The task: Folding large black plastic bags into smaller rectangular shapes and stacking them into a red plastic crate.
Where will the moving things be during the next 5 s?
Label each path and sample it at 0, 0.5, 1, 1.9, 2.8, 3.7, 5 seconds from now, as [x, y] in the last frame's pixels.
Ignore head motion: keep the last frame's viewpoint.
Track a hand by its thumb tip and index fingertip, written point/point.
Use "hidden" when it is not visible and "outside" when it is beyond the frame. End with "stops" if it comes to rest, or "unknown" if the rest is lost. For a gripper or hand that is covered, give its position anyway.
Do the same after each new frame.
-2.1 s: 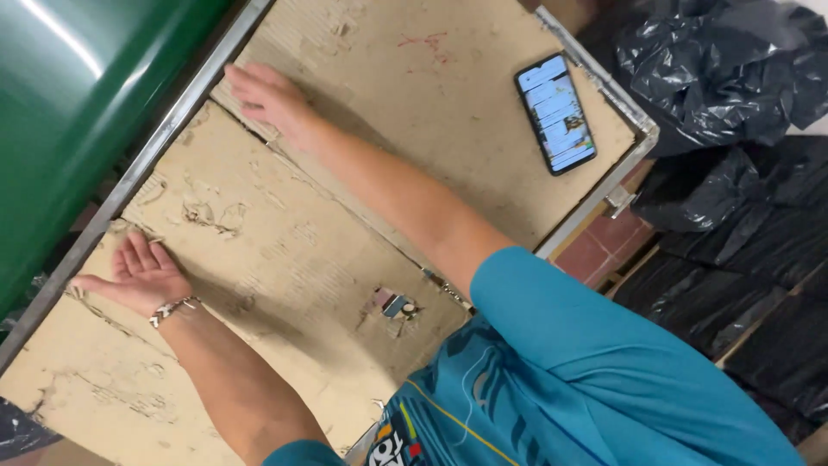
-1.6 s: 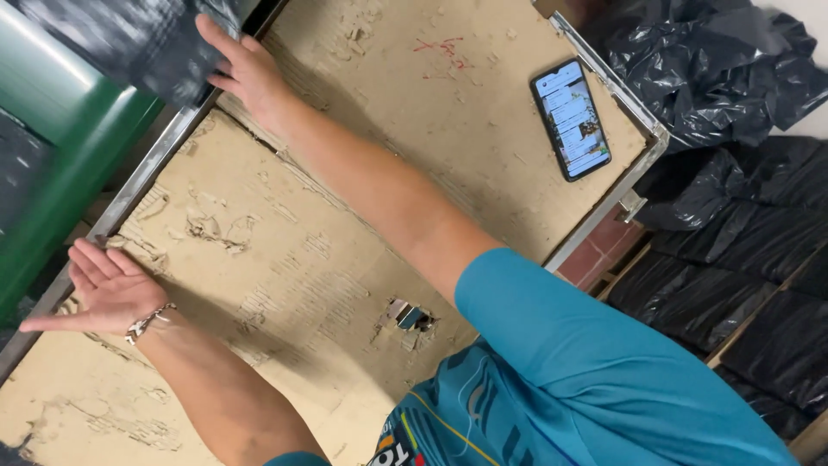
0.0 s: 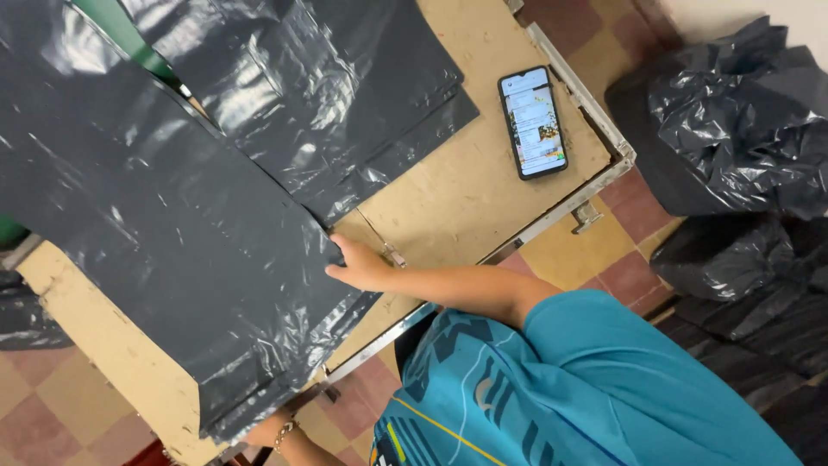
black plastic bag: [162, 239] [174, 245] [188, 252] [192, 242] [197, 251] [244, 304] [123, 453]
right hand: [324, 272]/[331, 239] [404, 244]/[392, 220] [567, 147]/[564, 126] [540, 141]/[540, 123] [492, 165]/[487, 152] [338, 279]/[343, 256] [299, 398]/[296, 390]

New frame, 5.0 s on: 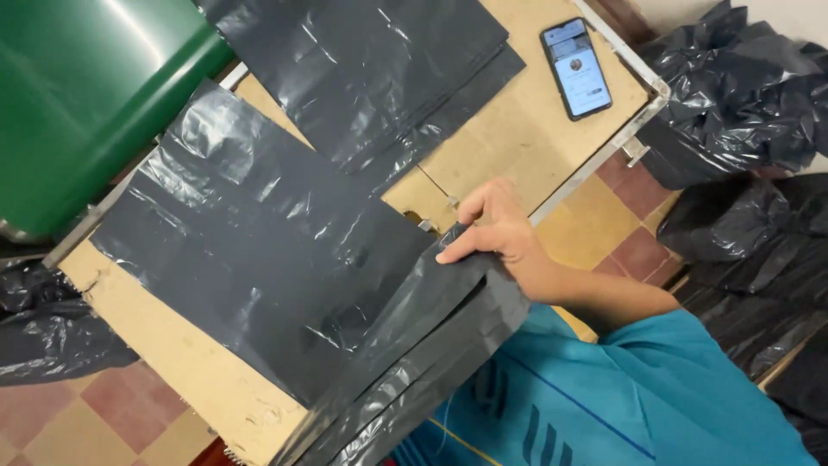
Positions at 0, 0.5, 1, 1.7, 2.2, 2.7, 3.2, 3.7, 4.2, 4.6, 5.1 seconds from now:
black plastic bag: [304, 291] [255, 277] [248, 230] [269, 286] [300, 279] [309, 282] [332, 279] [296, 322] stops
black plastic bag: [369, 71] [369, 71] [369, 71] [369, 71] [369, 71] [369, 71] [369, 71] [370, 38] [353, 20] [351, 2] [493, 168]
right hand: [447, 259]/[441, 254] [258, 154]/[264, 137] [216, 138]/[216, 102] [334, 234]/[340, 237] [263, 321]/[234, 278] [350, 370]/[306, 345] [387, 279]/[388, 275] [466, 42]/[486, 26] outside outside [682, 109]/[660, 106]

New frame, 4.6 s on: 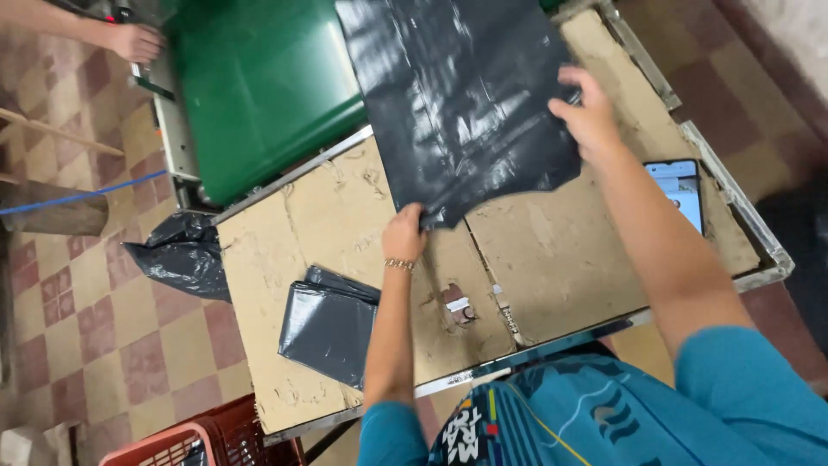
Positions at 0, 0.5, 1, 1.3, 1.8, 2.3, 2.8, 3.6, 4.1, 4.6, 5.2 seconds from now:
black plastic bag: [459, 104] [515, 252] [495, 198] [482, 198] [486, 185] [502, 234] [506, 228] [525, 240] [569, 243] [617, 251] [568, 268]
left hand: [423, 231]/[422, 210] [403, 422]/[418, 398] [392, 194]/[382, 194] [391, 202]/[374, 201] [461, 191]/[456, 173] [370, 268]/[390, 250] [401, 308]/[405, 294] [498, 368]/[479, 362] [496, 235]/[483, 239] [520, 288]/[509, 280] [279, 351]/[275, 344]
right hand: [554, 106]/[557, 76] [720, 299]/[690, 288] [515, 109]/[529, 98] [503, 109]/[528, 86] [487, 83]/[485, 70] [603, 231]/[575, 208] [626, 242]/[587, 230] [516, 340]/[485, 307] [585, 283]/[569, 283] [608, 284]/[610, 254] [489, 307]/[490, 277]

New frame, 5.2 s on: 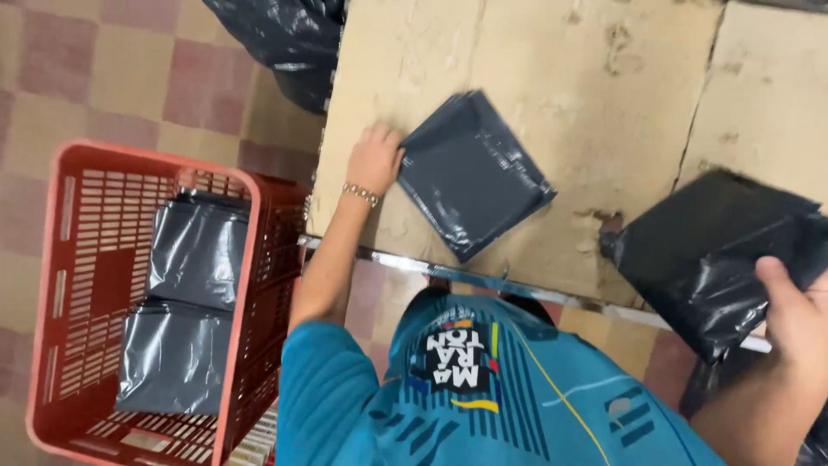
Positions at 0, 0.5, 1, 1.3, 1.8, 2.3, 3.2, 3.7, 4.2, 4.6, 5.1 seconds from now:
black plastic bag: [718, 259] [478, 166] [487, 170] [494, 204] [124, 356] [161, 358] hidden hidden hidden hidden hidden
left hand: [401, 150]/[399, 139] [382, 123]/[402, 131] [456, 148]/[435, 109] [477, 153]/[472, 136] outside [122, 330]/[116, 343] [366, 188]/[353, 168] [558, 91]/[551, 42] [515, 87]/[500, 29] [437, 60]/[444, 48] [471, 149]/[474, 140]
right hand: [765, 262]/[791, 235] [523, 177]/[527, 180] [448, 259]/[444, 222] [524, 218]/[552, 174] [178, 337]/[145, 313] [206, 410]/[183, 407] [580, 75]/[591, 67] outside outside [604, 26]/[640, 18] [465, 178]/[468, 157]

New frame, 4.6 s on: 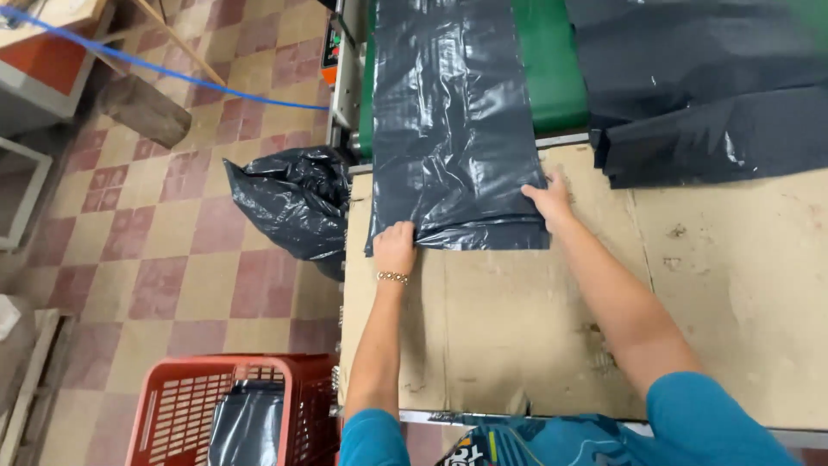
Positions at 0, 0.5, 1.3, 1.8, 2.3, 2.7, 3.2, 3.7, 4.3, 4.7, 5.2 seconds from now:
black plastic bag: [453, 123] [446, 190] [434, 208] [445, 208] [443, 217] [450, 246] [451, 238] [452, 244] [462, 291] [465, 294] [470, 332]
left hand: [409, 237]/[410, 229] [434, 302]/[436, 293] [283, 194]/[328, 189] [390, 319]/[391, 315] [392, 319]/[386, 304] [389, 345]/[387, 356] [449, 269]/[432, 245] [427, 241]/[433, 241] [372, 279]/[358, 274] [442, 295]/[415, 264] [455, 417]/[443, 415]
right hand: [517, 187]/[544, 173] [434, 326]/[433, 308] [506, 158]/[511, 161] [542, 280]/[564, 269] [532, 271]/[555, 248] [556, 300]/[559, 273] [493, 167]/[521, 148] [474, 164]/[471, 150] [540, 343]/[533, 308] [461, 286]/[467, 248] [460, 414]/[451, 400]

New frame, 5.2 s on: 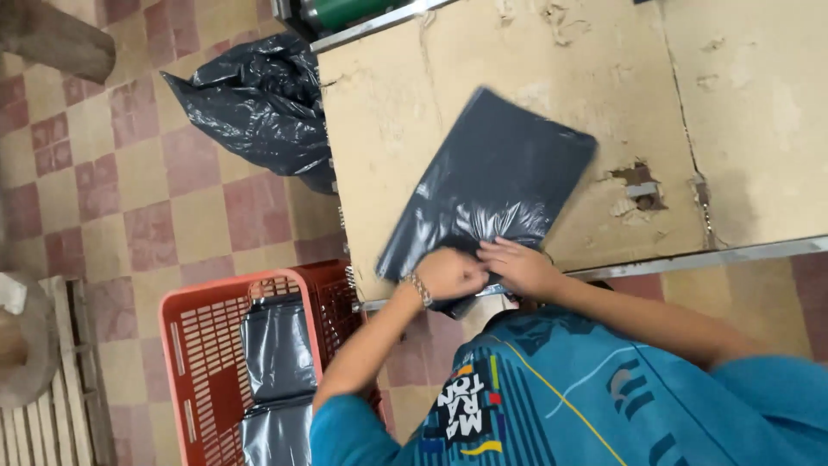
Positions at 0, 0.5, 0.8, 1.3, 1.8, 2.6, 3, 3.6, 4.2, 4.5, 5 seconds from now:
black plastic bag: [492, 194] [498, 187] [461, 187] stops
black plastic bag: outside outside outside outside outside outside outside [715, 5] [765, 29] [735, 71] [787, 75]
left hand: [487, 281]/[473, 282] [432, 193]/[422, 188] [507, 101]/[491, 100] outside outside/[585, 6] [720, 140]/[694, 146] [624, 75]/[620, 59] [609, 6]/outside [518, 26]/[569, 37] [565, 74]/[547, 69] [681, 203]/[670, 195]
right hand: [490, 278]/[479, 266] [573, 193]/[555, 204] outside outside outside outside outside outside outside outside/[826, 92] [668, 194]/[672, 147]

